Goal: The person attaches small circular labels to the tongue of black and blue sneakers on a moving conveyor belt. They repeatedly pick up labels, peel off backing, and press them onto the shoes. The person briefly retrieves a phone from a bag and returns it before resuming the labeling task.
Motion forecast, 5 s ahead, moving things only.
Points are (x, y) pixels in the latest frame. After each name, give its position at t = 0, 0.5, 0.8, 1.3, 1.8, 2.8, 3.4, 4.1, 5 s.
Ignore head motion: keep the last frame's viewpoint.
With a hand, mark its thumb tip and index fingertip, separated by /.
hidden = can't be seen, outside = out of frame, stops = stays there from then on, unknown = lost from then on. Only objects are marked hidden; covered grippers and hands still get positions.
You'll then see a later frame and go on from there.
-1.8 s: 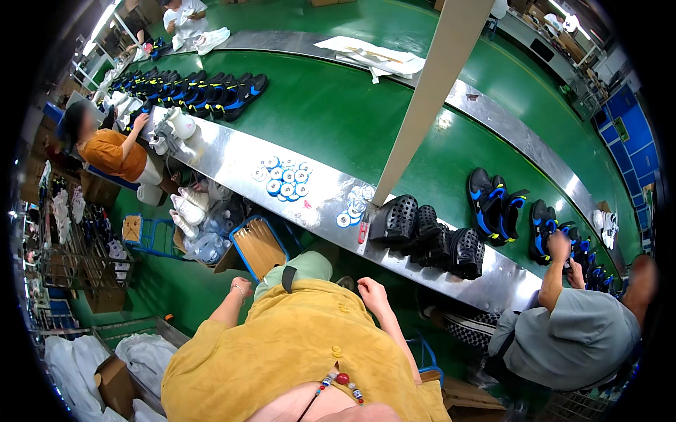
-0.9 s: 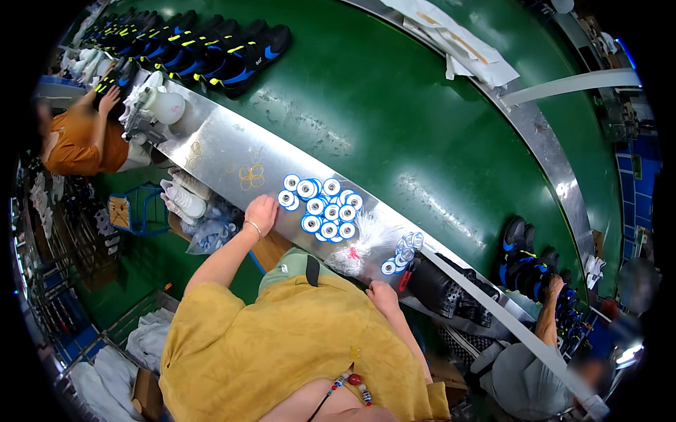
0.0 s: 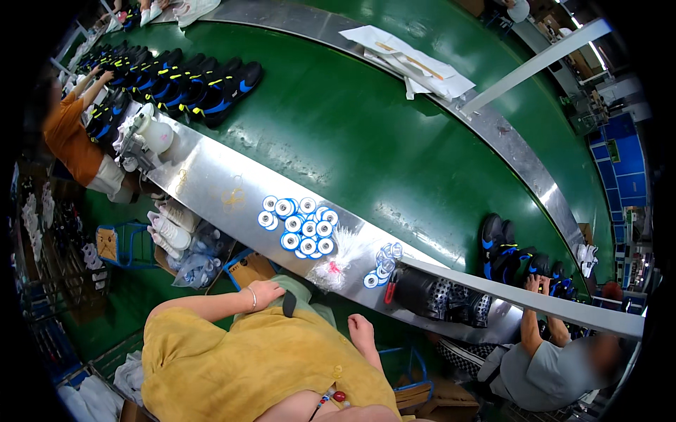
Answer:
left hand: (272, 297)/(282, 292) (261, 286)/(267, 283) (260, 283)/(262, 278) (262, 278)/(262, 273) (250, 267)/(249, 262) (250, 260)/(246, 255) (245, 266)/(241, 259) (285, 265)/(289, 263) (336, 275)/(350, 259)
right hand: (350, 320)/(351, 318) (339, 297)/(340, 295) (338, 295)/(341, 296) (344, 293)/(345, 297) (348, 293)/(348, 296) (355, 289)/(354, 290) (355, 283)/(355, 286) (361, 279)/(360, 282) (404, 240)/(402, 240)

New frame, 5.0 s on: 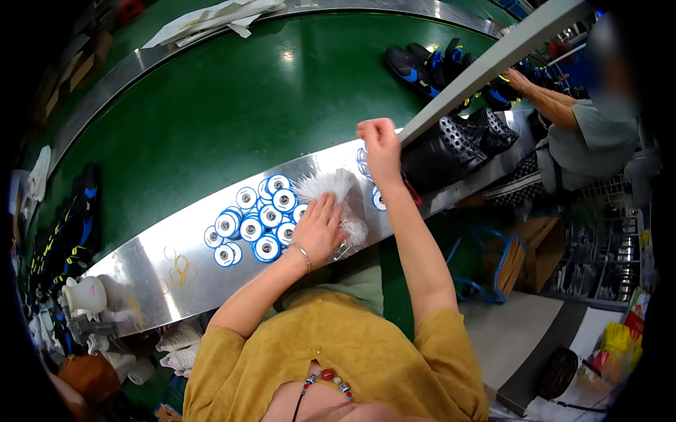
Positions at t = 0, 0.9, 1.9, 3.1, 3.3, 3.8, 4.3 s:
round blue and white tag: hidden (283, 197) (281, 196) (302, 219) (350, 204) (359, 216) (364, 215)
thin clear plastic tag fastener: (357, 133) (322, 192) (286, 191) (300, 207) hidden hidden hidden
left hand: (345, 233)/(341, 204) (284, 198)/(278, 193) (280, 200)/(273, 204) (291, 205)/(286, 211) (284, 197)/(280, 206) (274, 198)/(269, 210) (275, 197)/(270, 208)
right hand: (368, 127)/(366, 130) (327, 196)/(325, 194) (292, 196)/(288, 188) (310, 211)/(312, 212) (355, 198)/(355, 200) (368, 211)/(368, 210) (373, 208)/(370, 210)

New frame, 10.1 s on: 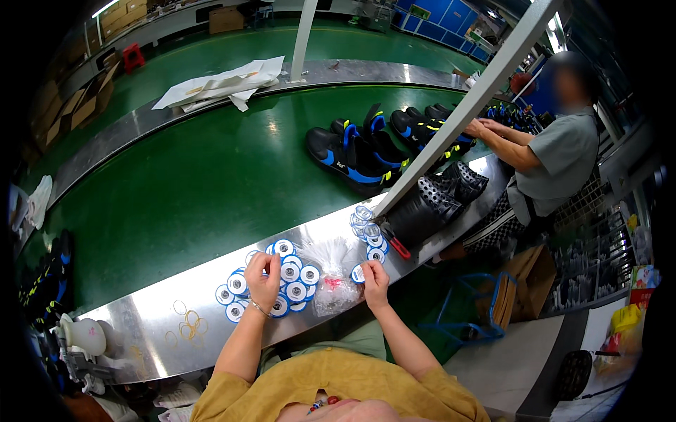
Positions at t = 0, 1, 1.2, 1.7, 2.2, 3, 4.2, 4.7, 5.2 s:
black and blue sneaker: (339, 161) (335, 156) (334, 153) (280, 176) (265, 178) (217, 179) stops
round blue and white tag: (359, 273) (349, 279) (349, 280) (358, 261) (325, 244) (268, 213) (256, 217) (250, 223) (247, 223)
thin clear plastic tag fastener: hidden hidden hidden (356, 246) (281, 207) (264, 197) (249, 200) (244, 204) (243, 206)
left hand: (277, 256)/(274, 265) (364, 182)/(365, 167) (349, 183)/(347, 174) (265, 204)/(270, 187) (268, 207)/(268, 206) (258, 199)/(259, 200) (245, 209)/(247, 196) (243, 214)/(244, 196) (242, 213)/(241, 194)
right hand: (364, 266)/(362, 268) (358, 270)/(357, 270) (359, 270)/(358, 270) (360, 249)/(357, 250) (290, 209)/(291, 210) (274, 199)/(272, 195) (249, 198)/(251, 200) (247, 206)/(249, 208) (242, 209)/(246, 208)

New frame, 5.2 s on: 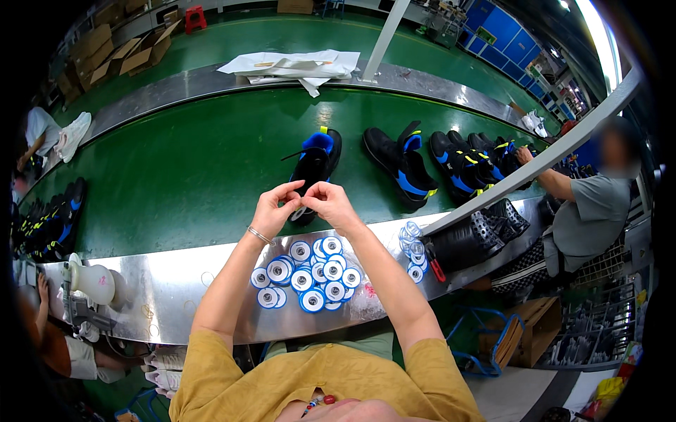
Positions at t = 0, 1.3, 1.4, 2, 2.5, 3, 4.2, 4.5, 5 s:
black and blue sneaker: (315, 169) (305, 173) (304, 174) (296, 176) (287, 177) (297, 169) (308, 178) (302, 180) (270, 181)
black and blue sneaker: (400, 167) (400, 167) (400, 167) (400, 167) (400, 167) (400, 167) (400, 167) (400, 167) (356, 157)
round blue and white tag: (299, 212) (314, 230) (314, 230) (314, 230) (314, 230) (314, 230) hidden hidden (270, 234)
left hand: (299, 202)/(302, 182) (297, 166)/(307, 154) (297, 172)/(304, 163) (300, 183)/(301, 180) (283, 186)/(271, 169) (289, 183)/(284, 166) (306, 203)/(287, 169) (303, 205)/(299, 174) (255, 185)/(252, 173)
right hand: (303, 198)/(306, 198) (322, 154)/(326, 162) (320, 154)/(324, 162) (309, 154)/(316, 161) (291, 168)/(287, 155) (300, 190)/(296, 185) (330, 195)/(320, 174) (326, 197)/(316, 176) (354, 177)/(354, 161)

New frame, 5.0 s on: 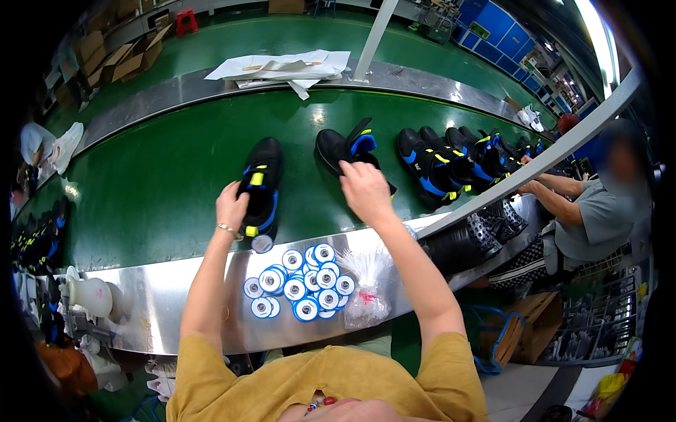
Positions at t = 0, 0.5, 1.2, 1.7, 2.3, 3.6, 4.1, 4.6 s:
black and blue sneaker: (260, 191) (226, 181) stops
black and blue sneaker: (351, 160) (326, 171) (304, 183) (302, 183) (300, 186) (276, 179) (267, 183) (262, 188)
round blue and white tag: (262, 244) (254, 240) (232, 229) stops
left hand: (248, 192)/(244, 180) (257, 169)/(251, 150) (289, 177)/(285, 160) (287, 184)/(278, 156) (284, 187)/(284, 179) (248, 207)/(254, 196) (241, 209)/(244, 199) (234, 189)/(236, 180)
right hand: (347, 182)/(347, 166) (322, 204)/(330, 201) (322, 173)/(316, 165) (315, 172)/(304, 169) (301, 178)/(294, 174) (291, 183)/(290, 182) (281, 203)/(284, 201) (318, 201)/(320, 205)

